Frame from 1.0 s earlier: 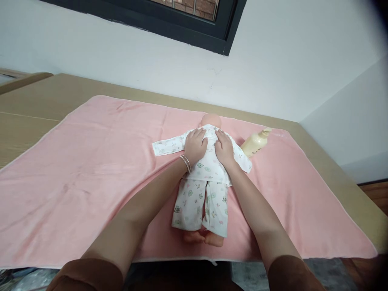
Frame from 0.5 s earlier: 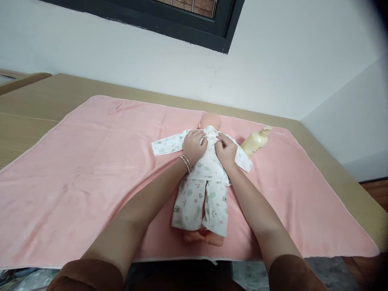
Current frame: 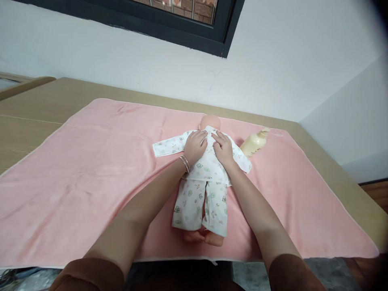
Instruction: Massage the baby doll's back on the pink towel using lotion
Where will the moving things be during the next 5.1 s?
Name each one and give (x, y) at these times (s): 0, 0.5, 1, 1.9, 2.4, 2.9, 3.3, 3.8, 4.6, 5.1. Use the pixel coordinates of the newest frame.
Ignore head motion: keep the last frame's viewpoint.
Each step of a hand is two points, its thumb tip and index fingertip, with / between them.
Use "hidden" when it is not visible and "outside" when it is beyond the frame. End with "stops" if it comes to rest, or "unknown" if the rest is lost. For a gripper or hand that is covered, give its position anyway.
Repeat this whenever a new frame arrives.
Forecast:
left hand: (205, 139)/(209, 134) (204, 139)/(203, 132) (204, 139)/(209, 134) (204, 139)/(206, 138) (201, 135)/(203, 130) (201, 135)/(202, 130) (201, 135)/(202, 131) (201, 136)/(204, 133) (257, 128)/(263, 132) (246, 128)/(259, 132)
right hand: (216, 143)/(211, 134) (215, 141)/(215, 132) (216, 142)/(210, 133) (220, 142)/(215, 138) (213, 141)/(219, 125) (214, 142)/(212, 131) (214, 141)/(216, 128) (214, 141)/(211, 133) (257, 138)/(253, 130) (258, 137)/(252, 143)

